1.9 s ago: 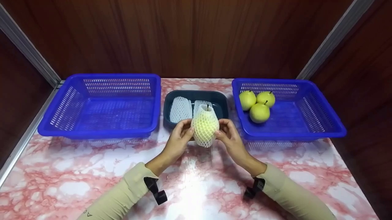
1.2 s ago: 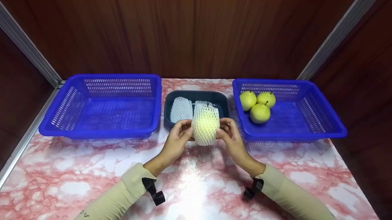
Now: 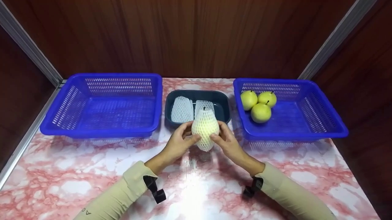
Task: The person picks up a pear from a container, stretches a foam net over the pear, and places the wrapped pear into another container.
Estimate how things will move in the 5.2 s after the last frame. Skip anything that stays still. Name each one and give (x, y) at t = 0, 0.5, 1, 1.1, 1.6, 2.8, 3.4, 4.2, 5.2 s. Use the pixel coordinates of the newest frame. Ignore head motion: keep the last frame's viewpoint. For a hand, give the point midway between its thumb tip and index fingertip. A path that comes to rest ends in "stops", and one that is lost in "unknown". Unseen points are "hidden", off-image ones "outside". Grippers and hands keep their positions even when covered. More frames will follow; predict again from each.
yellow pear in white foam net: (205, 128) (204, 130) (203, 128) (202, 127) (198, 126) (172, 112) (139, 93) (128, 86) (117, 64)
left hand: (202, 126) (202, 129) (201, 126) (201, 126) (197, 123) (170, 109) (140, 90) (128, 78) (121, 60)
right hand: (213, 126) (213, 129) (212, 125) (213, 123) (214, 118) (197, 113) (173, 128) (156, 129) (156, 128)

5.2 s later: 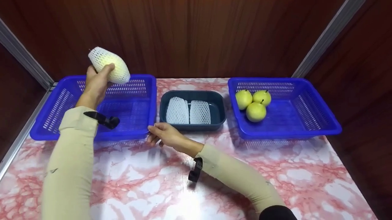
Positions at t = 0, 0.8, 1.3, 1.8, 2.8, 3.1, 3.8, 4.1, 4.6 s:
yellow pear in white foam net: (110, 66) (133, 90) (140, 94) stops
left hand: (114, 61) (134, 86) (140, 93) (141, 93) (141, 94) (139, 92) (131, 84) (129, 84) unknown
right hand: (151, 130) (151, 130) (151, 130) (151, 130) (151, 130) (151, 130) (154, 128) (163, 124) unknown

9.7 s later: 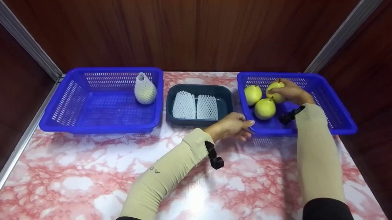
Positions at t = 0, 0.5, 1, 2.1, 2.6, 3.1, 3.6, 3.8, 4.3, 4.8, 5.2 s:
yellow pear: (277, 92) (281, 86) (281, 82) (266, 91) (244, 103) (235, 103) (224, 114) (219, 121) (209, 139) (204, 144) (204, 143)
left hand: (254, 122) (254, 122) (254, 122) (244, 97) (244, 101) (235, 100) (224, 111) (219, 119) (209, 135) (206, 141) (206, 141)
right hand: (273, 86) (276, 82) (278, 75) (262, 82) (243, 95) (241, 95) (231, 110) (225, 118) (212, 136) (209, 143) (208, 142)

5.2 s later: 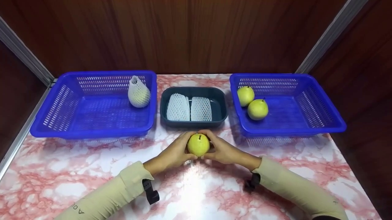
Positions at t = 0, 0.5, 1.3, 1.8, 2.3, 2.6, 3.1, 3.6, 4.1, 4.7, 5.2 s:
left hand: (200, 143) (201, 143) (189, 133) (178, 121) stops
right hand: (203, 143) (203, 143) (203, 143) (203, 143) (203, 144) (207, 142) (211, 124) (216, 98) (216, 97) (215, 103) (210, 111)

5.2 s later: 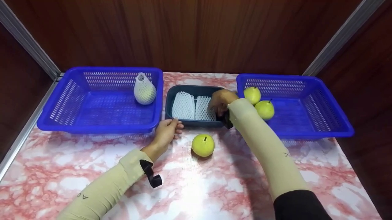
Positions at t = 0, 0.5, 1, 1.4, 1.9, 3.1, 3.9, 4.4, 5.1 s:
white foam net sleeve: (206, 108) (205, 109) (206, 107) (206, 105) (209, 101) (209, 114) (203, 129) (198, 115) (199, 118)
left hand: (183, 119) (183, 119) (183, 119) (183, 119) (183, 119) (187, 96) (197, 104) stops
right hand: (215, 111) (218, 112) (217, 103) (216, 100) (220, 96) (224, 108) (216, 121) (213, 104) (212, 104)

